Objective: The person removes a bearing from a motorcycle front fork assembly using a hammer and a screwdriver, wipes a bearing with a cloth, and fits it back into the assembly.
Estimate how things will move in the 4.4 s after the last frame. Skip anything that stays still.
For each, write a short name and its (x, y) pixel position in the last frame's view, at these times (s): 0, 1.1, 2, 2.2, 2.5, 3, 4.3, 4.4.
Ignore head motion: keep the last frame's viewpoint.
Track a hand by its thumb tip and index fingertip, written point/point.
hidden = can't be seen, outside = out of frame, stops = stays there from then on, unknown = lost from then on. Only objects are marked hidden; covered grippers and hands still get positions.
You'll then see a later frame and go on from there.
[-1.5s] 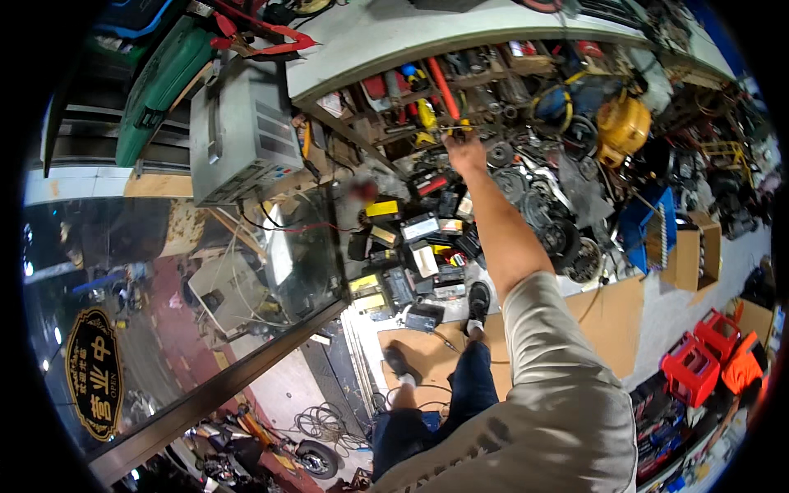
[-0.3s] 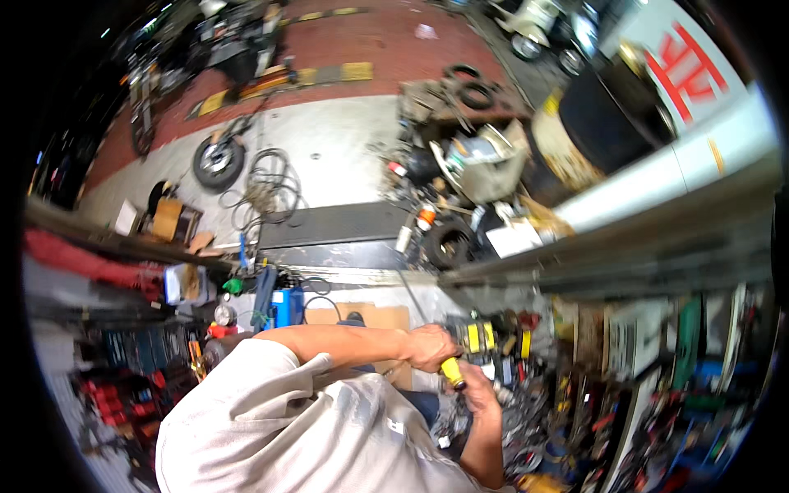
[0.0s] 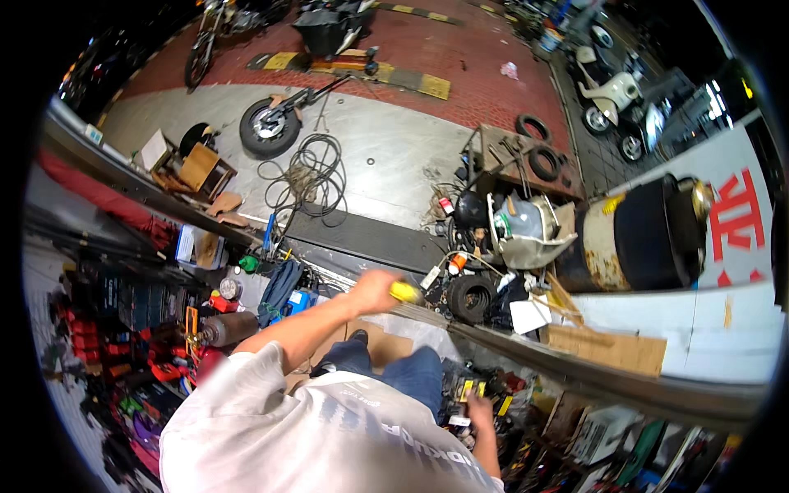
long yellow-handled screwdriver: (407, 293) (285, 215) (361, 110) (366, 99) (363, 89) (330, 88) (303, 120) (304, 114)
left hand: (401, 300)/(402, 286) (294, 217)/(292, 219) (344, 106)/(347, 107) (349, 94)/(352, 96) (339, 83)/(347, 85) (298, 80)/(315, 78) (301, 110)/(302, 123) (301, 106)/(303, 119)
right hand: (467, 394)/(465, 405) (467, 190)/(470, 196) (437, 117)/(433, 122) (438, 121)/(436, 126) (439, 120)/(436, 123) (427, 104)/(425, 110) (459, 137)/(458, 146) (455, 125)/(455, 133)

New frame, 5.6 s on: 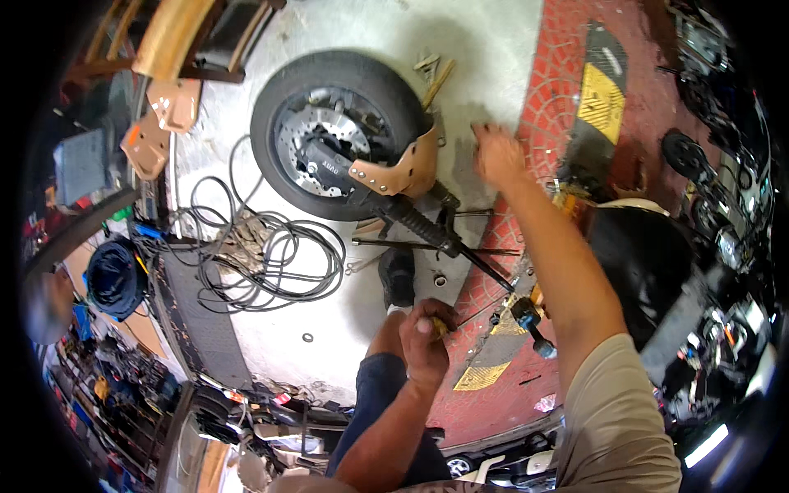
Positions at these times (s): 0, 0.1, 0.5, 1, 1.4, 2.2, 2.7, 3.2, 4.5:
long yellow-handled screwdriver: (451, 327) (438, 304) (397, 296) (450, 370) (490, 440) (477, 364) (471, 359) (472, 369) (453, 365)
ball-peen hammer with wooden handle: (434, 89) (434, 89) (475, 165) (519, 269) (477, 376) (453, 286) (461, 288) (462, 288) (506, 394)
left hand: (423, 318)/(452, 313) (406, 308)/(442, 304) (334, 312)/(394, 300) (391, 393)/(438, 376) (502, 446)/(505, 427) (484, 377)/(482, 365) (470, 371)/(466, 355) (468, 391)/(470, 367) (456, 374)/(457, 365)
right hand: (478, 149)/(476, 129) (454, 124)/(445, 101) (442, 139)/(447, 124) (502, 258)/(514, 255) (471, 353)/(475, 348) (453, 269)/(452, 258) (464, 272)/(461, 262) (464, 271)/(461, 263) (497, 379)/(508, 367)

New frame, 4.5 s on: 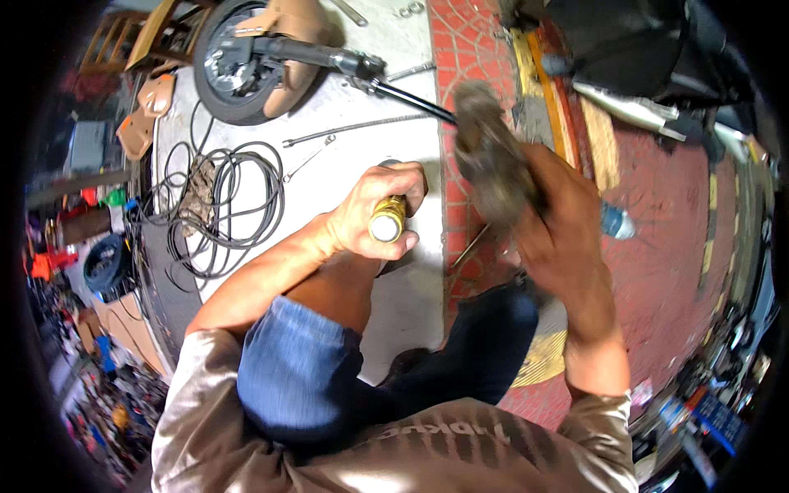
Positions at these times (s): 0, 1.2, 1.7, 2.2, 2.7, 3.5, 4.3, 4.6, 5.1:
long yellow-handled screwdriver: (392, 210) (398, 221) (403, 211) (406, 197) (287, 110) (377, 63) (392, 61) (398, 54) (402, 56)
ball-peen hammer with wooden handle: (503, 173) (419, 306) (426, 413) (448, 260) (488, 198) (464, 221) (486, 96) (515, 19) (495, 80)
left hand: (409, 239)/(402, 212) (411, 251)/(409, 221) (417, 237)/(417, 212) (417, 217)/(415, 191) (306, 107)/(302, 99) (390, 47)/(382, 51) (405, 13)/(400, 19) (419, 22)/(416, 30) (428, 34)/(425, 44)
right hand: (495, 203)/(505, 163) (429, 353)/(457, 323) (437, 412)/(468, 387) (455, 290)/(490, 265) (482, 210)/(490, 202) (455, 217)/(462, 216) (480, 112)/(481, 115) outside outside

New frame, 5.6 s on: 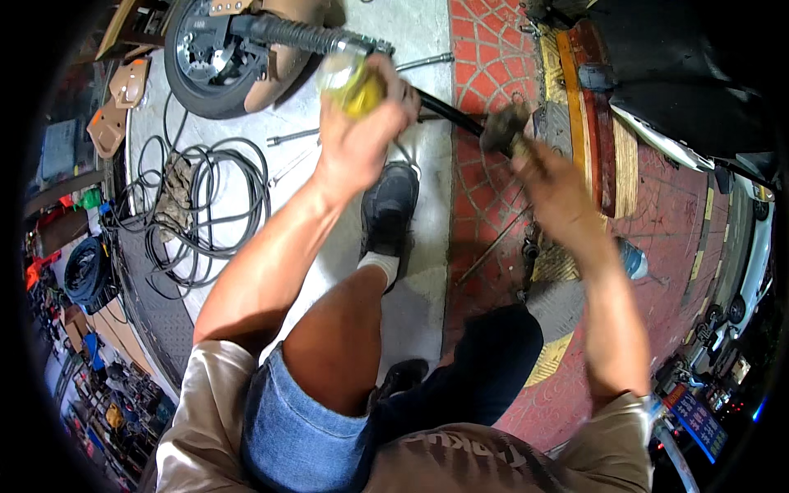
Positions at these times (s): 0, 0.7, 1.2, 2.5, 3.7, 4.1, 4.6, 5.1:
long yellow-handled screwdriver: (370, 108) (462, 254) (482, 223) (575, 264) (481, 285) (474, 286) stops
ball-peen hammer with wooden handle: (520, 150) (487, 201) (460, 238) stops
left hand: (408, 113)/(394, 114) (472, 280)/(480, 257) (471, 203)/(490, 175) (414, 155)/(419, 146) (467, 316)/(497, 298) (458, 320)/(499, 302) (456, 323)/(500, 303) (457, 326)/(498, 310)
right hand: (516, 161)/(517, 143) (480, 235)/(476, 223) (543, 253)/(543, 243) (618, 271)/(617, 267) (525, 260)/(517, 247) (501, 258)/(501, 251) (490, 259)/(493, 252) (482, 260)/(487, 253)

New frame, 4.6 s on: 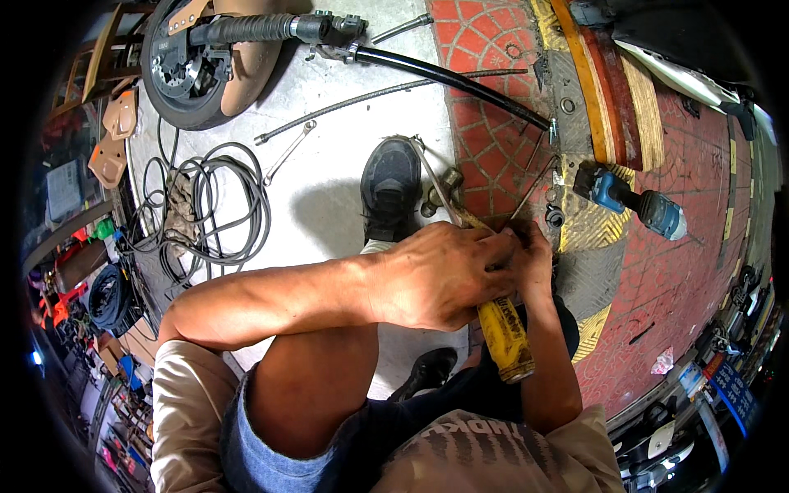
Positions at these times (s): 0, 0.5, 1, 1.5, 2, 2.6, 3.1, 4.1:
long yellow-handled screwdriver: (481, 265) (480, 268) (476, 270) (472, 273) (464, 255) (460, 236) (461, 226) (421, 198)
ball-peen hammer with wooden handle: (461, 210) (461, 210) (461, 210) (461, 210) (461, 210) (666, 428) (566, 463) outside
left hand: (466, 310)/(517, 282) (469, 313)/(515, 290) (463, 317)/(511, 294) (469, 316)/(494, 297) (458, 303)/(474, 274) (471, 284)/(484, 255) (482, 287)/(490, 249) (456, 224)/(454, 202)
right hand: (509, 231)/(512, 223) (501, 234)/(505, 225) (495, 237)/(501, 226) (493, 236)/(506, 223) (486, 240)/(498, 224) (630, 369)/(625, 348) (573, 404)/(596, 382) (634, 387)/(646, 364)

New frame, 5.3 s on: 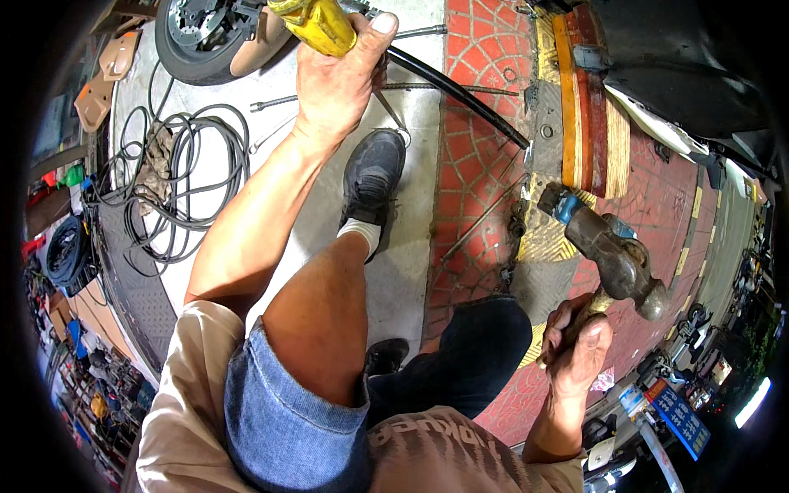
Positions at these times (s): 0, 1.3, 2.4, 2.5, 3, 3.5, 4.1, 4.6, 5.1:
long yellow-handled screwdriver: (349, 55) (406, 47) (413, 134) (410, 170) (428, 232) (431, 233) (407, 230) (439, 240) (425, 239)
ball-peen hammer with wooden handle: (604, 290) hidden (545, 154) (494, 205) (472, 231) stops
left hand: (388, 21)/(369, 52) (451, 23)/(427, 52) (442, 146)/(439, 134) (445, 165)/(447, 159) (427, 259)/(428, 246) (426, 235)/(431, 217) (426, 233)/(435, 218) (400, 117)/(403, 109) (448, 213)/(435, 205)

